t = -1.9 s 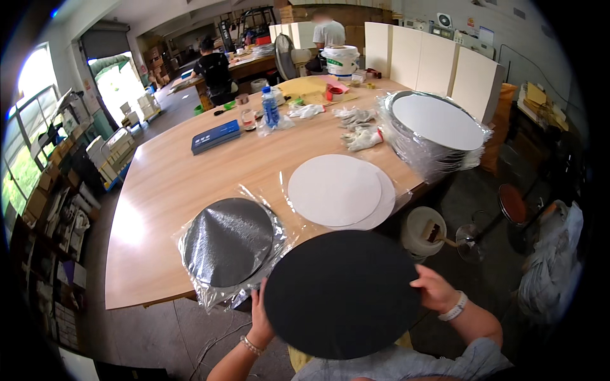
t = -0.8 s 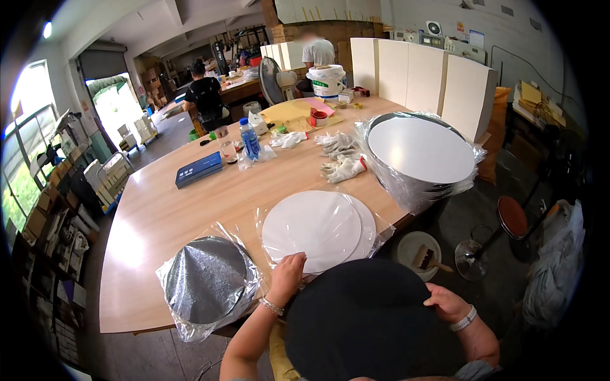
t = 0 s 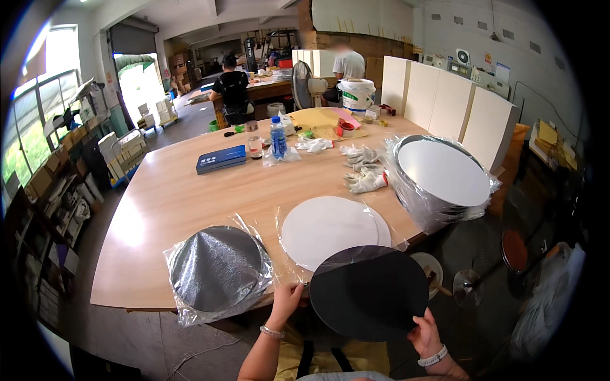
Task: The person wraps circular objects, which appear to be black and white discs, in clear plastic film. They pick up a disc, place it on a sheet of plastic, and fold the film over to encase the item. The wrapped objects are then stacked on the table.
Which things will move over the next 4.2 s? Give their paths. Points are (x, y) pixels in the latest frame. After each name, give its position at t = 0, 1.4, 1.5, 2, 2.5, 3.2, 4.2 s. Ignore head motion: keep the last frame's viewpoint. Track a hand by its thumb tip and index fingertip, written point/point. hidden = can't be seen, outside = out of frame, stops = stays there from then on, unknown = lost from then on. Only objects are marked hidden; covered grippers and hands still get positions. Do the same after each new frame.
black disc: (369, 292) (333, 256) (325, 242) (325, 245) (326, 245) (337, 251) (438, 150)
clear plastic bag with white disc: (330, 231) (330, 247) (325, 242) (324, 247) (327, 247) (337, 253) (437, 154)
left hand: (302, 285)/(302, 291) (332, 305)/(339, 306) (330, 305)/(337, 308) (322, 334)/(318, 321) (296, 315)/(294, 310) (293, 303)/(284, 302) (306, 309)/(307, 307)
right hand: (414, 317)/(416, 301) (355, 296)/(360, 294) (345, 281)/(345, 280) (376, 290)/(371, 287) (392, 265)/(393, 262) (398, 257)/(405, 249) (495, 201)/(494, 194)

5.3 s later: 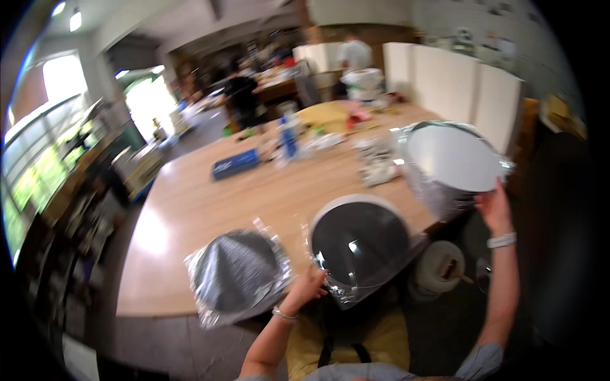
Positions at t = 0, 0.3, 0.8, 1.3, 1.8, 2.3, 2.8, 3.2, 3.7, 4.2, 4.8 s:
white disc: (455, 158) (463, 164) (313, 297) (309, 339) (297, 328) (295, 330) (282, 331) (236, 285) hidden hidden hidden
clear plastic bag with dark disc: (237, 271) (237, 274) (229, 273) (240, 270) (238, 272) (240, 275) (241, 278) (236, 283) stops
left hand: (321, 274)/(319, 273) (232, 304)/(231, 298) (239, 319)/(235, 308) (237, 312)/(242, 295) (236, 307)/(241, 287) (236, 332)/(240, 332) (282, 330)/(280, 327) (272, 332)/(277, 329) (252, 360)/(236, 351) (223, 344)/(221, 345) (221, 340)/(218, 345)
right hand: (496, 180)/(486, 185) (504, 191)/(501, 184) (386, 298)/(380, 292) (375, 331)/(367, 327) (360, 330)/(355, 327) (354, 340)/(351, 336) (337, 349)/(336, 344) (264, 321)/(260, 319) (313, 286)/(300, 272) (302, 267)/(303, 266) (297, 275)/(302, 271)

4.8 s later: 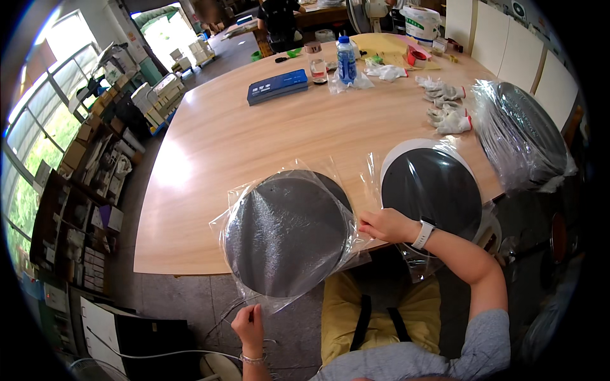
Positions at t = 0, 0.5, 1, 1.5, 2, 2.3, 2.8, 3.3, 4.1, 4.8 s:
clear plastic bag with dark disc: (287, 237) (286, 237) (298, 254) (438, 205) (440, 211) (481, 216) (553, 90) (535, 124) stops
clear plastic bag with white disc: (415, 145) (415, 145) (415, 145) (415, 145) (415, 145) (415, 145) (415, 145) (415, 145) (430, 188) (436, 192)
left hand: (259, 306)/(255, 311) (250, 301)/(258, 304) (292, 324)/(295, 322) (428, 267)/(428, 273) (403, 287)/(408, 288) (372, 295)/(374, 292) (371, 272)/(373, 266) (426, 233)/(421, 229) (415, 215)/(425, 202) (417, 227)/(427, 205)
right hand: (360, 231)/(366, 225) (363, 229)/(371, 227) (341, 273)/(337, 271) (467, 226)/(470, 234) (474, 237)/(467, 234) (536, 248)/(531, 233) unknown

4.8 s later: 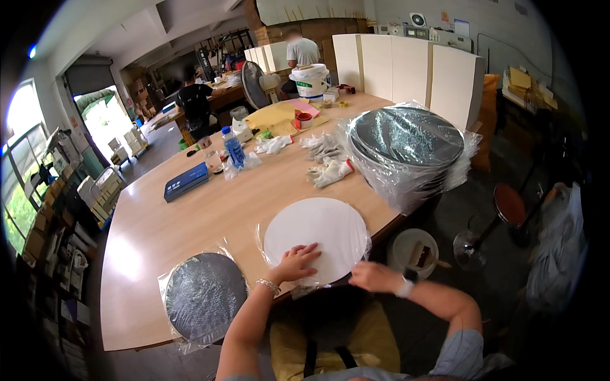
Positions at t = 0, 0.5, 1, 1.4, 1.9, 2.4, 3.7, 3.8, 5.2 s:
clear plastic bag with white disc: (315, 242) (318, 243) (323, 240) (326, 238) (338, 238) stops
left hand: (316, 275)/(321, 254) (316, 274)/(322, 253) (306, 271)/(311, 252) (314, 269)/(318, 252) (334, 290)/(342, 281) (333, 274)/(333, 264) stops
right hand: (356, 289)/(355, 283) (337, 323)/(331, 314) (375, 268)/(370, 261) (356, 284)/(355, 279) (356, 265)/(355, 253) (357, 268)/(356, 254) (350, 284)/(348, 278) (350, 284)/(348, 278) unknown

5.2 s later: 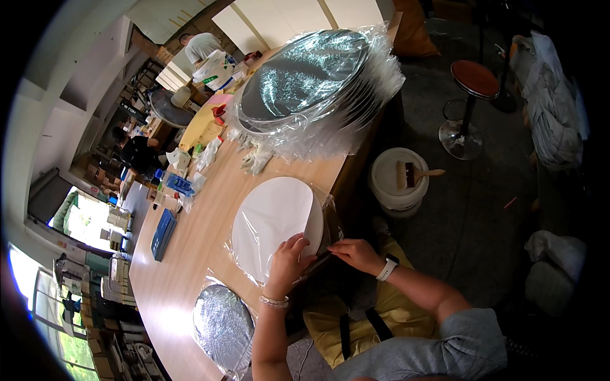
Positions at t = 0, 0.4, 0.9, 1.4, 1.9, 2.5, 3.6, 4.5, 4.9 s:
white disc: (275, 228) (275, 228) (275, 228) (275, 228) (276, 228) (275, 227) (273, 231) (302, 273) (246, 89)
clear plastic bag with white disc: (278, 231) (278, 230) (278, 231) (278, 231) (278, 231) (278, 230) (272, 235) (282, 210) (274, 224)
left hand: (314, 257)/(307, 243) (306, 252)/(309, 241) (305, 252)/(308, 239) (307, 253)/(309, 239) (314, 257)/(308, 241) (312, 258)/(307, 243) (300, 255)/(296, 239) (320, 252)/(313, 240) (317, 249)/(310, 246)

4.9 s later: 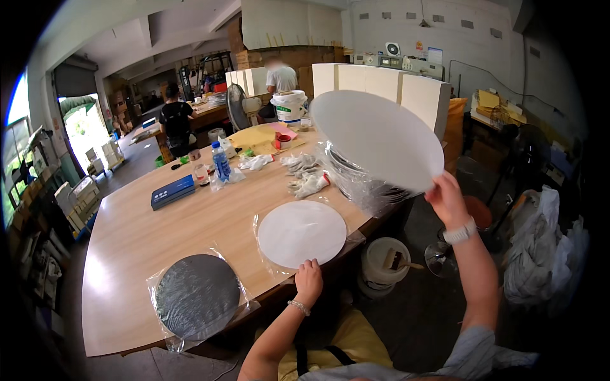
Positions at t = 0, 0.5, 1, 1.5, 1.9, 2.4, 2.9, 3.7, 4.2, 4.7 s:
white disc: (377, 140) (376, 154) stops
left hand: (319, 271)/(315, 266) (310, 272)/(304, 273) (318, 295)/(320, 288) (215, 327)/(210, 322) (209, 316)/(210, 303) (212, 314)/(213, 302) (217, 316)/(220, 302) (218, 309)/(218, 295) stops
right hand: (435, 176)/(430, 174) (410, 192)/(401, 195) (319, 243)/(315, 245) (241, 308)/(236, 304) (219, 319)/(220, 316) (216, 317)/(214, 312) (220, 323)/(217, 318) (220, 346)/(216, 337) (280, 333)/(259, 321) (224, 347)/(216, 331)

